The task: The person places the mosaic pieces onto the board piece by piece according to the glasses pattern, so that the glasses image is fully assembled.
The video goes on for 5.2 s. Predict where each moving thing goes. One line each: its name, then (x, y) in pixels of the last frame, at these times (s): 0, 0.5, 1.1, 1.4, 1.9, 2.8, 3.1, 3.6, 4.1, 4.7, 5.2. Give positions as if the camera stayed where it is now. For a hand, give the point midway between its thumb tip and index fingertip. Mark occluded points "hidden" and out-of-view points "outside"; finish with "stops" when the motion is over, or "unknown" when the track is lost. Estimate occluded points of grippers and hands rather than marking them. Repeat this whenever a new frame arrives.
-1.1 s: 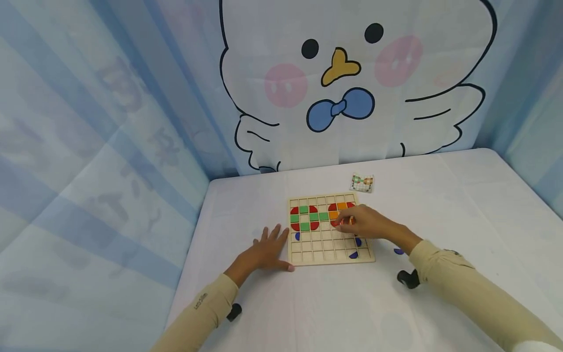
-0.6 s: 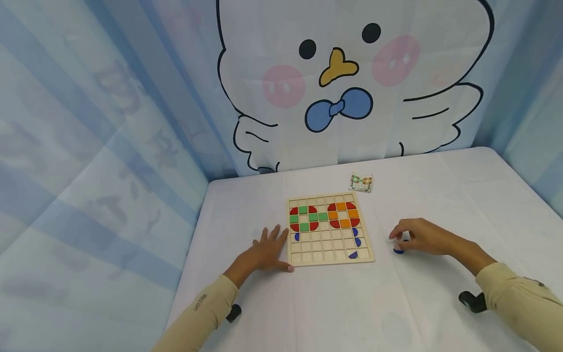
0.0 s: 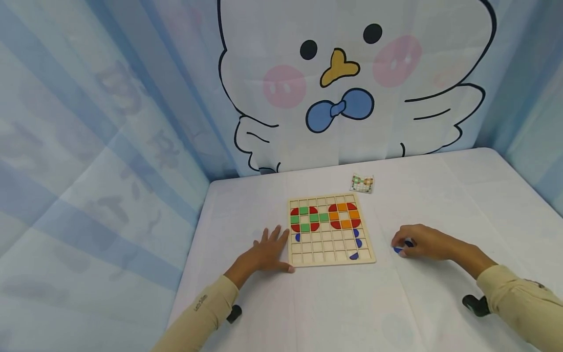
blue semicircle mosaic piece: (398, 250) (393, 246) (388, 242) (363, 240) (315, 239) (299, 246) stops
right hand: (394, 251) (394, 252) (384, 245) (363, 241) (316, 241) (298, 247) (299, 246) (299, 247) (307, 243) (388, 239) (405, 248)

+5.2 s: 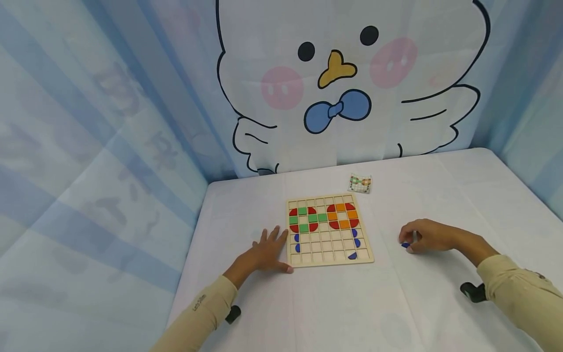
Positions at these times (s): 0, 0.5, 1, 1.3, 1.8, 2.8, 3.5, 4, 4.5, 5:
blue semicircle mosaic piece: (406, 244) (404, 246) (398, 245) (396, 247) (392, 245) (393, 247) (377, 245) (365, 244) (313, 251) (303, 253)
right hand: (402, 247) (403, 245) (395, 246) (395, 246) (391, 247) (389, 251) (388, 251) (363, 245) (316, 251) (303, 254)

